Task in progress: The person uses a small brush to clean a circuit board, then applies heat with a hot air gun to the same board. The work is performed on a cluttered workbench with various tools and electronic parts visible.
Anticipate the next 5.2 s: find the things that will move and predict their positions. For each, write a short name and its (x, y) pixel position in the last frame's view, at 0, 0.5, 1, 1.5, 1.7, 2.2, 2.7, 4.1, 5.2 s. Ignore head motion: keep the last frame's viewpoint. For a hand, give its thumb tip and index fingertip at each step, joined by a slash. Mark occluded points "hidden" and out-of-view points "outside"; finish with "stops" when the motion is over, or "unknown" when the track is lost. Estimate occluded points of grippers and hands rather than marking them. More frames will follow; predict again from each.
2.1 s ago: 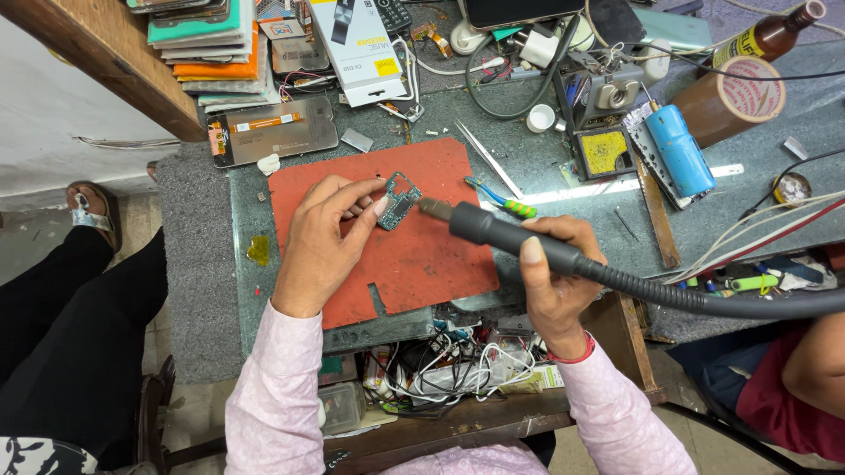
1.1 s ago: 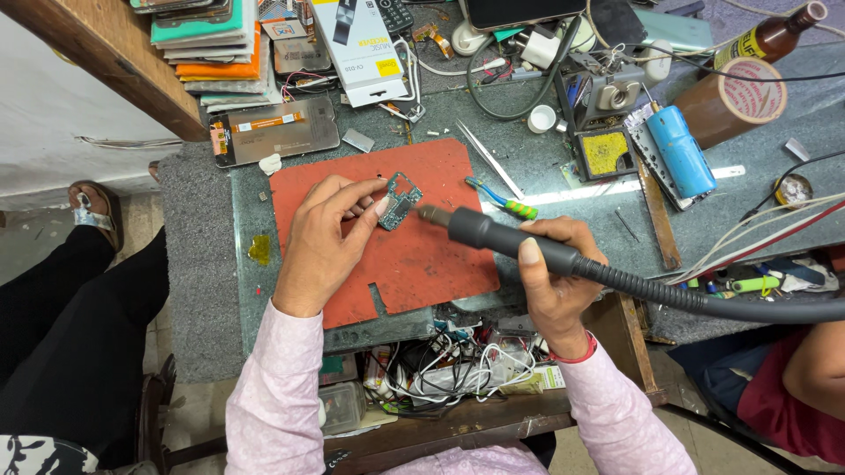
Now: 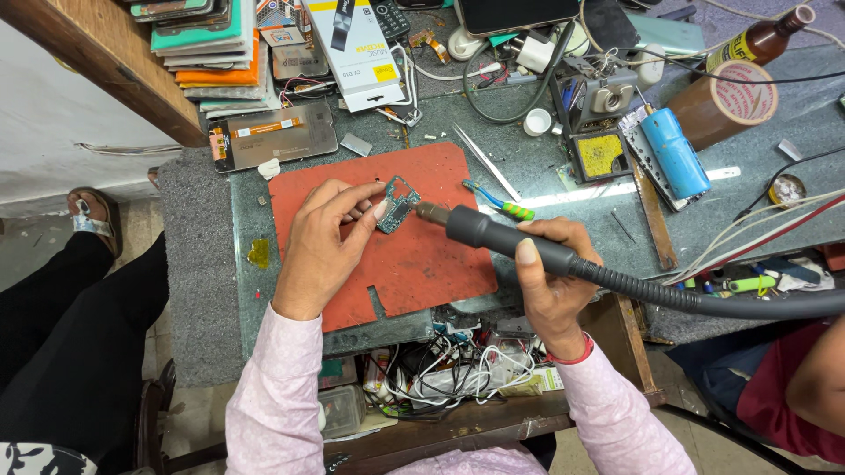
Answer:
dark grey hot air gun: (506, 240) (506, 240) (509, 240) (511, 240) (510, 240) (513, 240) (513, 241) (519, 265) (520, 255)
right hand: (525, 245)/(533, 232) (522, 245)/(529, 232) (527, 244)/(534, 231) (528, 244)/(534, 234) (528, 244)/(535, 232) (528, 242)/(534, 230) (526, 241)/(533, 231) (527, 263)/(534, 252) (494, 248)/(486, 229)

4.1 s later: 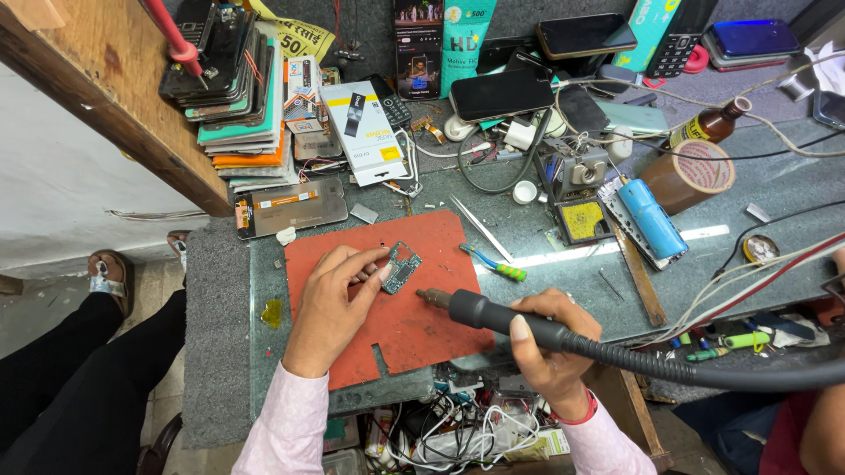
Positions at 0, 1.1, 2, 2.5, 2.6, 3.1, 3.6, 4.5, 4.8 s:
right hand: (515, 318)/(521, 308) (486, 306)/(478, 288) (476, 309)/(478, 282) (474, 313)/(473, 288) (474, 312)/(474, 287) (482, 307)/(483, 282) (484, 305)/(488, 278) (483, 305)/(485, 280) (482, 311)/(478, 288)

